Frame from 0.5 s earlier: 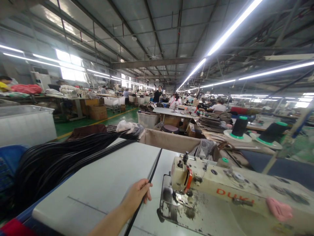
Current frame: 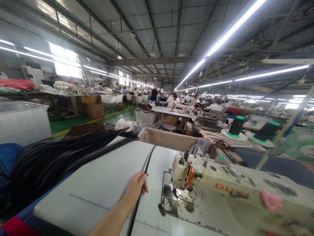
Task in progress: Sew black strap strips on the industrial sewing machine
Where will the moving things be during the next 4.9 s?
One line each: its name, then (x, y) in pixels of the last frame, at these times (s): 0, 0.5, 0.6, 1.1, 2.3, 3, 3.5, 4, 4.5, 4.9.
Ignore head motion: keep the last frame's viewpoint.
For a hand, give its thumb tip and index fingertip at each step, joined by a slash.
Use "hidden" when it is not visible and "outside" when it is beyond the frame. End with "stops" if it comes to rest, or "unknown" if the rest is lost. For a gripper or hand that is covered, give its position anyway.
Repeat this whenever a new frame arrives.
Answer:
long black strap strip: (145, 176) (142, 186) (139, 190) (139, 188) (143, 201) (145, 203) (136, 201) (146, 205) (148, 205) (149, 207)
small metal thread snips: hidden (190, 221) (182, 214) (175, 203) (159, 207) (152, 203) (153, 207) (155, 207) (155, 208) (160, 205)
left hand: (148, 173)/(148, 175) (145, 185)/(146, 183) (144, 186)/(145, 183) (145, 186)/(144, 183) (149, 203)/(149, 194) (151, 207)/(150, 199) (144, 203)/(142, 200) (149, 208)/(147, 211) (152, 209)/(150, 214) (152, 212)/(154, 209)

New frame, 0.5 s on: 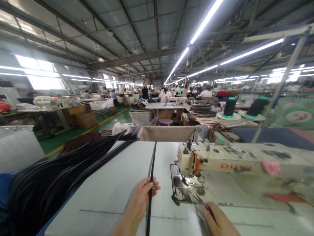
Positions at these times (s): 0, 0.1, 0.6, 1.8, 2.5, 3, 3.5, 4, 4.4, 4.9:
long black strap strip: (151, 182) (149, 187) (149, 185) (155, 196) (158, 197) (148, 198) (159, 198) (161, 198) (162, 200) (168, 200)
small metal thread snips: (202, 202) (194, 198) (185, 190) (172, 198) (164, 195) (166, 199) (168, 198) (168, 199) (172, 195) (167, 203)
left hand: (154, 180)/(154, 178) (153, 182)/(153, 179) (154, 181)/(153, 179) (162, 196)/(159, 188) (164, 200)/(161, 192) (157, 197)/(154, 195) (163, 201)/(161, 204) (165, 201)/(165, 206) (166, 203)/(167, 201) (173, 210)/(175, 217)
right hand: (204, 204)/(200, 205) (197, 204)/(194, 208) (188, 196)/(190, 197) (172, 201)/(174, 207) (167, 199)/(168, 202) (168, 199)/(169, 203) (168, 200)/(170, 207) (170, 202)/(171, 208) (171, 197)/(171, 205) (171, 205)/(170, 211)

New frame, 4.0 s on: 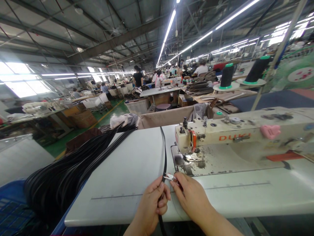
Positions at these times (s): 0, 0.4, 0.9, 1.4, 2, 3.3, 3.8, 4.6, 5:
long black strap strip: (163, 178) (165, 180) (171, 179) (170, 179) (169, 180) (191, 175) (191, 173) (190, 172) (188, 169)
small metal thread snips: (171, 178) (174, 174) (170, 181) (177, 173) (174, 179) hidden hidden hidden hidden
left hand: (168, 181)/(169, 184) (168, 182)/(171, 179) (177, 187)/(179, 191) (171, 183)/(171, 176) (171, 184)/(170, 176) (184, 196)/(182, 172) (180, 178)/(175, 161) (186, 176)/(180, 159) (187, 176)/(181, 158)
right hand: (173, 180)/(175, 185) (173, 176)/(175, 182) (174, 182)/(175, 187) (175, 174)/(178, 181) (176, 177)/(180, 187) (194, 186)/(185, 177) (196, 183)/(187, 175) (195, 180)/(187, 174) (196, 180)/(187, 174)

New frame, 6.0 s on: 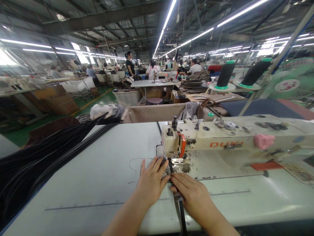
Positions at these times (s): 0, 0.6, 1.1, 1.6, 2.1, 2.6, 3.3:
long black strap strip: (172, 170) (171, 169) (171, 169) (173, 173) (174, 180) (171, 169) (162, 131)
small metal thread snips: hidden hidden hidden hidden (232, 134) (235, 169) (197, 182)
left hand: (166, 174)/(168, 161) (165, 174)/(168, 161) (164, 175)/(170, 164) (165, 177)/(173, 171) stops
right hand: (177, 186)/(170, 178) (176, 186)/(170, 178) (177, 185)/(170, 176) (187, 188)/(172, 177) (225, 130)/(223, 119) (222, 150)/(220, 150) (192, 177)/(192, 183)

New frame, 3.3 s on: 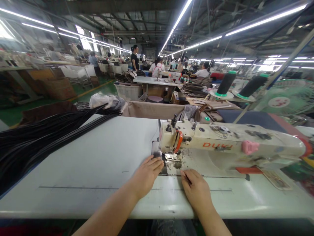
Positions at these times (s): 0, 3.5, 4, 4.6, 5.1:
long black strap strip: hidden (167, 180) (167, 175) (166, 171) (166, 170)
small metal thread snips: (187, 178) (174, 193) (172, 185) (172, 183) (171, 182)
left hand: (158, 170)/(166, 164) (152, 152)/(154, 150) (164, 145)/(164, 134) (161, 145)/(167, 137) (162, 144)/(167, 137)
right hand: (182, 172)/(182, 178) (169, 191)/(165, 178) (169, 182)/(166, 173) stops

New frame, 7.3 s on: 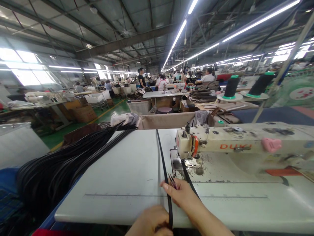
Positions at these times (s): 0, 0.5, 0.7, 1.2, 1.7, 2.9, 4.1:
long black strap strip: (167, 185) (157, 182) (159, 188) (160, 191) (161, 194) (161, 193) (108, 167)
small metal thread snips: (173, 182) (176, 201) (177, 209) (172, 185) (171, 182) (167, 186) (181, 188)
left hand: (172, 229)/(171, 229) (158, 181)/(159, 178) (161, 188)/(160, 181) (161, 204)/(159, 186) (162, 206)/(161, 188) (162, 204)/(163, 188) (102, 172)/(107, 164)

